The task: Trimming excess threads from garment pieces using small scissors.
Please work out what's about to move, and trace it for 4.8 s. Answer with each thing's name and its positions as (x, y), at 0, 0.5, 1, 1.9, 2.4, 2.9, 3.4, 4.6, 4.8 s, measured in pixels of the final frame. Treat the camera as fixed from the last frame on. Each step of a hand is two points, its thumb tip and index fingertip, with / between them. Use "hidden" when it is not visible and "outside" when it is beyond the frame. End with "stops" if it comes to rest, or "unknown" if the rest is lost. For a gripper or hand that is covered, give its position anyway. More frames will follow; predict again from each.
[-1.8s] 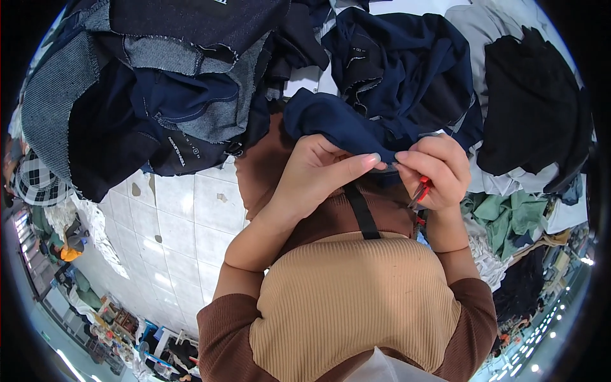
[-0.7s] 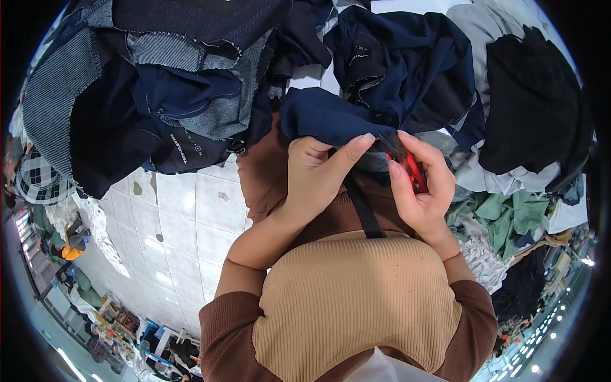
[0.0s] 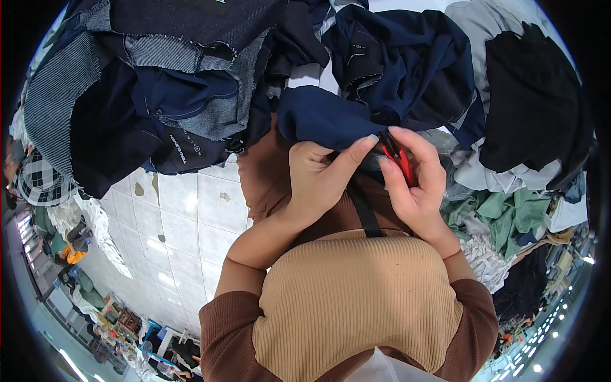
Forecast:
red thread snips: (396, 158) (395, 157) (422, 161) (477, 159) (408, 161) (410, 158) (428, 144) (414, 160) (412, 160)
right hand: (388, 161)/(398, 124) (411, 148)/(409, 108) (393, 145)/(393, 135) (449, 140)/(446, 131) (393, 164)/(406, 153) (396, 159)/(409, 149) (417, 157)/(428, 129) (395, 161)/(403, 143) (394, 159)/(402, 141)

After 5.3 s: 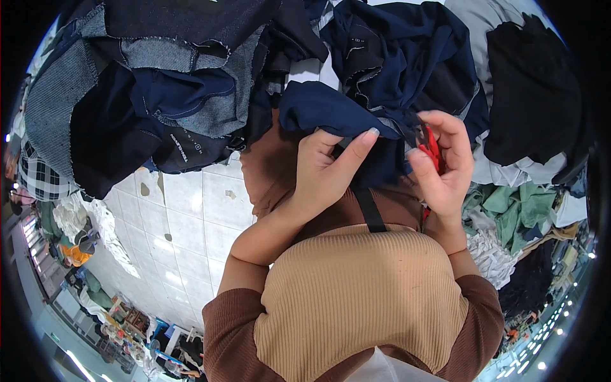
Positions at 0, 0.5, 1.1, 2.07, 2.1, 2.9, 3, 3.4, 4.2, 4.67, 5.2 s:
red thread snips: (430, 146) (430, 156) (485, 123) (386, 155) (385, 154) (393, 148) (396, 149) (397, 144) (385, 144) (391, 144) (491, 129)
navy garment piece with denim panels: (387, 84) (385, 84) (390, 85) (409, 69) (409, 69) (409, 69) (409, 69) (409, 69) (409, 69) (409, 69) (393, 78)
left hand: (371, 136)/(374, 134) (366, 136)/(370, 127) (325, 117)/(323, 119) (376, 171)/(314, 113) (376, 173)/(314, 113) (372, 181)/(320, 101) (375, 171)/(327, 103) (363, 153)/(319, 100) (348, 139)/(291, 103) (378, 147)/(338, 91) (297, 88)/(302, 70)
right hand: (404, 153)/(416, 122) (398, 149)/(402, 124) (483, 104)/(473, 101) (362, 168)/(369, 165) (362, 169)/(370, 166) (374, 163)/(372, 155) (381, 164)/(373, 155) (373, 157)/(372, 152) (365, 152)/(364, 148) (373, 156)/(366, 143) (503, 110)/(491, 96)

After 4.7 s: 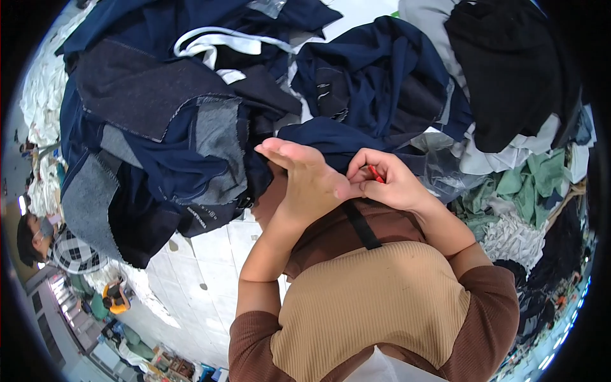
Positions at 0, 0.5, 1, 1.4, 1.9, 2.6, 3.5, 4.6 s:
red thread snips: (375, 174) (473, 122) (488, 129) (469, 119) (448, 149) (421, 147) (432, 136) (448, 122)
navy garment piece with denim panels: (375, 95) (366, 108) (384, 96) (371, 115) (357, 111) (347, 119) (348, 118) (337, 114)
left hand: (363, 179)/(309, 147) (283, 143)/(284, 125) (313, 147)/(313, 127) (345, 167)/(341, 136) (310, 153)/(275, 122) (333, 149)/(358, 136) (312, 161)/(327, 136) (286, 164)/(282, 149)
right hand: (361, 188)/(352, 179) (480, 99)/(465, 88) (509, 103)/(490, 71) (466, 92)/(451, 79) (452, 107)/(441, 108) (420, 114)/(397, 110) (423, 106)/(417, 107) (446, 95)/(439, 92)

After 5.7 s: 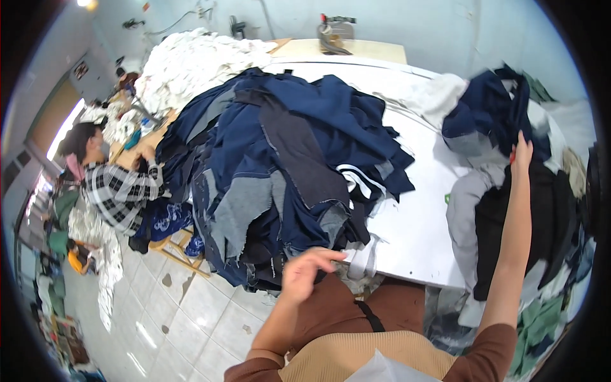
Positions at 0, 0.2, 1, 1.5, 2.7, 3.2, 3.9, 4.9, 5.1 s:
red thread snips: (514, 153) (488, 195) (438, 265) hidden (433, 249) (403, 291) hidden (427, 285) (427, 284)
navy garment piece with denim panels: (489, 113) (464, 166) stops
navy garment piece with denim panels: hidden hidden (389, 232) (386, 252) (402, 275) (376, 276) (376, 279) (378, 274) (374, 274)
left hand: (310, 265)/(332, 267) (236, 233)/(263, 232) (389, 291)/(391, 295) (392, 283)/(389, 269) (369, 285)/(372, 281) (397, 265)/(400, 251) (368, 260)/(377, 256) (402, 286)/(397, 265) (400, 289)/(400, 281)
right hand: (518, 131)/(522, 137) (490, 172)/(487, 168) (442, 247)/(444, 248) (430, 302)/(438, 295) (424, 245)/(437, 239) (391, 286)/(397, 284) (406, 273)/(403, 259) (409, 284)/(411, 277) (410, 282)/(411, 274)

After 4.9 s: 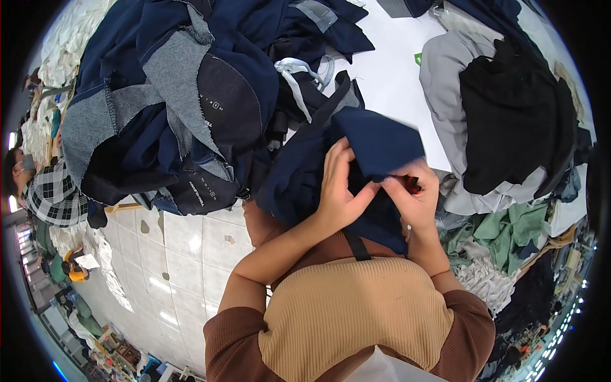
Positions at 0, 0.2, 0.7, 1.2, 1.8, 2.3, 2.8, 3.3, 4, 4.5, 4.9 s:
red thread snips: (411, 183) (410, 181) (427, 180) (429, 178) (431, 175) (383, 168) (386, 166) (405, 171) (408, 181) (407, 184) (411, 186)
navy garment piece with denim panels: (339, 167) (334, 167) (335, 166) (334, 160) (334, 163) (333, 159) (331, 157) (331, 161) stops
left hand: (375, 181)/(364, 152) (372, 184)/(372, 174) (369, 187)/(362, 179) (367, 180)/(378, 169) (362, 168)/(363, 159) (356, 161)/(355, 151) (362, 169)/(362, 159) (363, 185)/(368, 180) (362, 184)/(367, 180) (358, 183)/(360, 179) (359, 185)/(361, 180)
right hand: (384, 180)/(386, 171) (385, 178)/(386, 165) (402, 167)/(398, 162) (403, 167)/(399, 162) (437, 160)/(451, 131) (383, 178)/(391, 162) (387, 173)/(403, 161) (385, 174)/(382, 176) (386, 180)/(382, 178) (385, 183)/(381, 183) (389, 187)/(383, 184)

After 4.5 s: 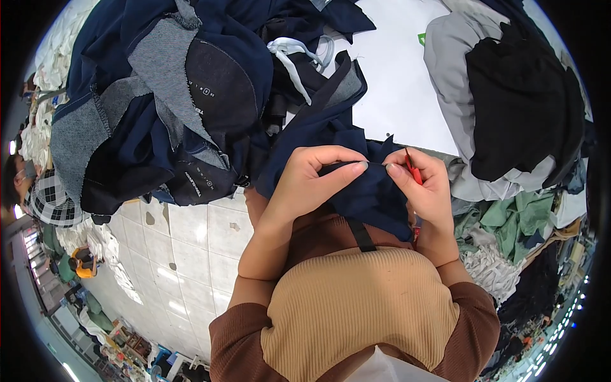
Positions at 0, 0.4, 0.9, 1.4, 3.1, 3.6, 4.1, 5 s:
red thread snips: (412, 169) (417, 172) (418, 174) (417, 172) (415, 171) (411, 168) (396, 170) (399, 170)
left hand: (361, 168)/(362, 164) (362, 170)/(364, 165) (364, 170)/(366, 165) (362, 169)/(364, 163) (365, 171)/(366, 162) (365, 165)/(365, 156) (359, 159)/(363, 150) (359, 159)/(363, 148)
right hand: (389, 168)/(386, 168) (393, 173)/(388, 169) (392, 174)/(391, 171) (391, 170)/(390, 168) (389, 173)/(388, 166) (390, 177)/(401, 141) (380, 174)/(391, 150) (380, 170)/(390, 147)

